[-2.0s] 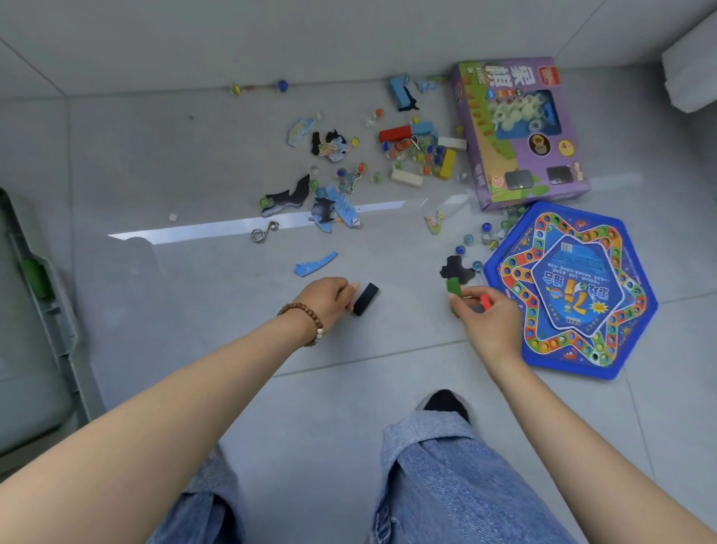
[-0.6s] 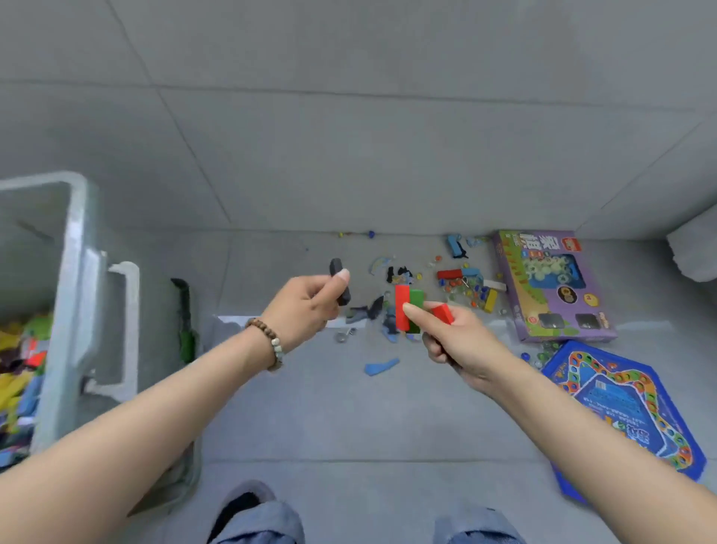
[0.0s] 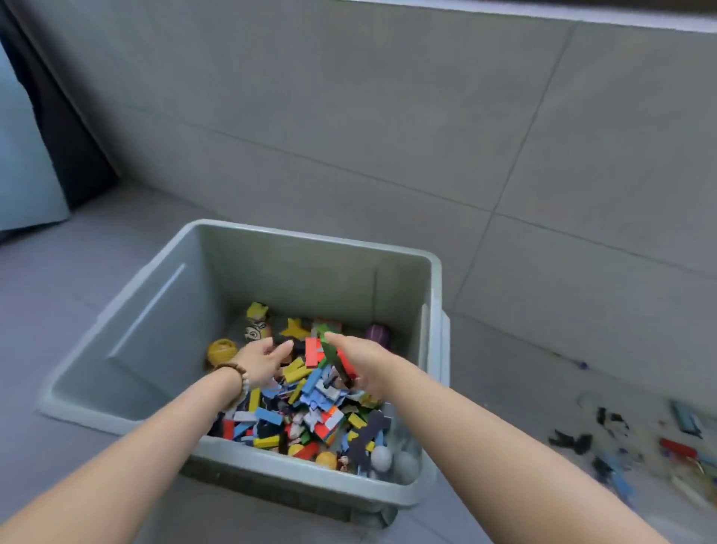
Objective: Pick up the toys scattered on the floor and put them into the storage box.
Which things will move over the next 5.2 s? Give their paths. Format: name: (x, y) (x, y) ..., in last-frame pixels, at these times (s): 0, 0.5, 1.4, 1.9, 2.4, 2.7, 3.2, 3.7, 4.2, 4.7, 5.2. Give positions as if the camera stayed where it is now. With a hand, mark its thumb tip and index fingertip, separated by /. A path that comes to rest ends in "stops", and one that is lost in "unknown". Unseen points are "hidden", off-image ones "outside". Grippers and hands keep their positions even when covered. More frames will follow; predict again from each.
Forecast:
red block: (314, 352) (314, 369) hidden hidden hidden hidden hidden hidden hidden hidden hidden
handful of marbles: hidden hidden hidden hidden hidden (601, 415) (571, 428) (568, 434) (579, 435) (555, 419) (550, 426)
left hand: (292, 340)/(289, 353) (332, 303)/(324, 286) (627, 457)/(611, 432) (604, 445)/(608, 432) (598, 428)/(596, 423) (596, 404)/(612, 413) (571, 408)/(586, 420) (570, 414)/(588, 425) (581, 418)/(600, 432) (554, 403)/(568, 411) (551, 408)/(568, 417)
right hand: (322, 335)/(322, 350) (399, 308)/(408, 280) outside (648, 472)/(649, 456) (640, 458)/(635, 449) (651, 443)/(648, 436) (616, 459)/(619, 448) (627, 459)/(624, 449) (620, 444)/(618, 433) (594, 447)/(594, 434) (577, 420)/(576, 412)

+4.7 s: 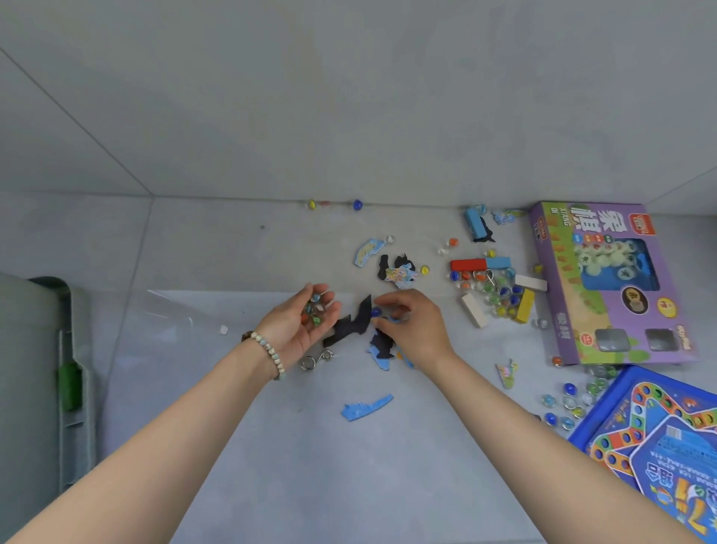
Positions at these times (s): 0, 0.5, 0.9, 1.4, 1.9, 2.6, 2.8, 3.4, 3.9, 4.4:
handful of marbles: (315, 310) (310, 323) (222, 316) (239, 324) (279, 322) (340, 297) (323, 284) (293, 274) (277, 267) (258, 270)
blue marble: (357, 204) (357, 204) (357, 204) (357, 204) (357, 204) (357, 204) (357, 204) (357, 204) (358, 203) (329, 220)
yellow marble: (425, 269) (425, 269) (425, 269) (425, 269) (425, 269) (421, 267) (414, 246) hidden hidden (329, 232)
left hand: (312, 285)/(329, 289) (308, 295)/(330, 299) (220, 282)/(229, 294) (234, 290)/(247, 300) (280, 287)/(299, 295) (340, 265)/(348, 281) (322, 254)/(330, 268) (294, 246)/(300, 258) (275, 231)/(280, 250) (256, 236)/(260, 254)
right hand: (375, 317)/(376, 298) (334, 303)/(333, 291) (319, 300)/(320, 295) (300, 347)/(300, 331) (284, 319)/(281, 305) (422, 269)/(422, 260) (418, 242)/(411, 237) (386, 237)/(389, 234) (351, 199)/(363, 206) (321, 203)/(315, 206)

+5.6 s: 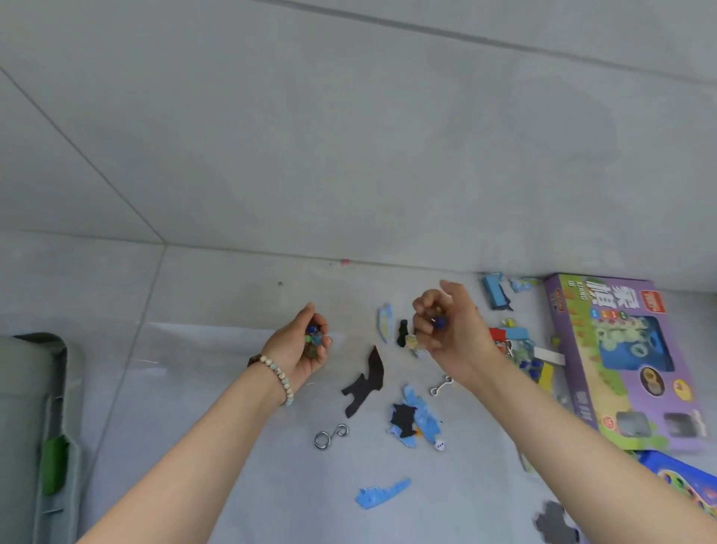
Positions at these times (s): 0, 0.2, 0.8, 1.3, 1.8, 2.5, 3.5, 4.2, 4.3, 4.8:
handful of marbles: (311, 341) (354, 339) (388, 344) (382, 346) (376, 347) (378, 347) hidden hidden hidden hidden
left hand: (315, 303)/(318, 322) (357, 301)/(362, 323) (392, 309)/(400, 331) (388, 309)/(394, 330) stops
right hand: (431, 286)/(429, 306) (492, 298)/(484, 314) (465, 302)/(476, 306) (475, 286)/(475, 304) (488, 288)/(484, 309) (465, 313)/(471, 321) unknown

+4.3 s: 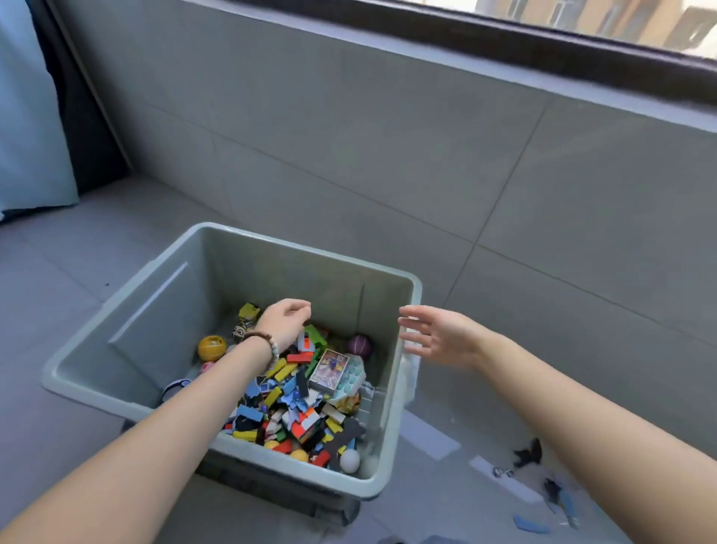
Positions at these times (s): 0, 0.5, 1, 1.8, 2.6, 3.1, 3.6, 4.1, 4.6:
white block: (628, 508) (628, 508) (628, 508) (604, 491) (617, 525) (631, 533) (610, 505) (604, 499) (579, 486)
yellow block: (673, 533) (673, 533) (673, 533) (673, 533) (673, 534) (678, 535) (607, 496) (602, 489) (577, 477)
handful of blue and yellow marbles: hidden hidden hidden hidden hidden hidden (667, 543) (675, 533) (637, 537)
left hand: (308, 308)/(311, 304) (599, 379)/(582, 370) (612, 483)/(599, 457) (608, 483)/(616, 495) (626, 511)/(636, 523) (638, 515)/(647, 531) (611, 477)/(630, 495) (605, 471)/(624, 489) (581, 459)/(598, 476)
right hand: (406, 311)/(397, 312) outside outside/(680, 542) (616, 501)/(625, 504) outside/(684, 529) (676, 540)/(700, 540) (663, 537)/(672, 530) (675, 526)/(673, 519) (617, 522)/(628, 529)

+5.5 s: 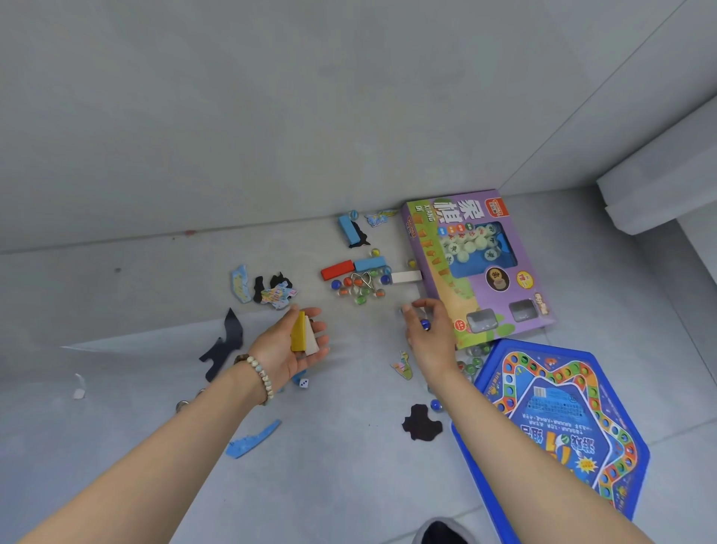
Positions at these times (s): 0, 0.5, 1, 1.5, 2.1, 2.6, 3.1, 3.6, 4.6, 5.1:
white block: (309, 337) (308, 336) (303, 338) (301, 334) (299, 334) (298, 333) (296, 333) (294, 328) hidden hidden
yellow block: (298, 333) (296, 332) (291, 333) (290, 329) (287, 329) (286, 329) (283, 327) (282, 323) hidden hidden
handful of blue and yellow marbles: (425, 324) (405, 320) (401, 320) (396, 320) (376, 311) (378, 306) hidden hidden hidden hidden
left hand: (296, 304)/(322, 311) (294, 303)/(321, 310) (291, 304)/(315, 311) (290, 299)/(314, 307) (289, 301)/(312, 308) (287, 299)/(311, 307) stops
right hand: (405, 304)/(412, 305) (401, 303)/(397, 312) (378, 289)/(385, 291) (389, 293)/(379, 300) (355, 296)/(368, 300) (363, 290)/(379, 290) (370, 281)/(385, 279) (363, 278)/(373, 281) unknown

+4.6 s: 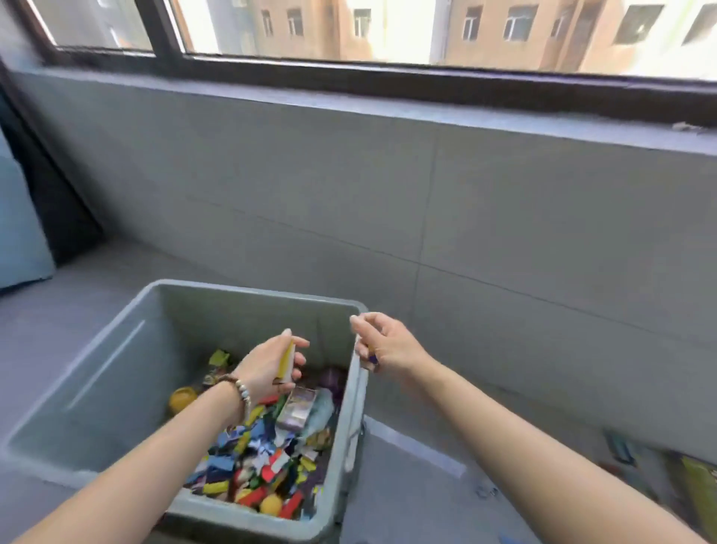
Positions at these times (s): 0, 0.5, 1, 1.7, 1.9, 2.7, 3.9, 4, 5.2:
long black puzzle piece: (510, 466) (510, 466) (510, 466) (510, 466) (512, 465) (477, 465) (458, 482) (462, 489) (457, 466)
bunch of blue and black puzzle pieces: hidden hidden (542, 508) (542, 508) (542, 508) (526, 502) (466, 502) (470, 510) (470, 488)
long blue puzzle piece: outside outside outside outside outside outside outside outside (475, 487)
left hand: (290, 331)/(307, 346) (207, 391)/(208, 392) (376, 332)/(372, 316) (516, 469)/(498, 451) (516, 474)/(503, 459) (481, 473)/(486, 464) (480, 492)/(484, 501) (484, 501)/(486, 511) (478, 459)/(488, 473)
right hand: (351, 318)/(357, 328) (277, 388)/(281, 379) (491, 347)/(488, 328) (569, 497)/(570, 493) (557, 509)/(563, 508) (519, 499)/(535, 494) outside/(534, 537) outside/(532, 539) (486, 491)/(497, 491)

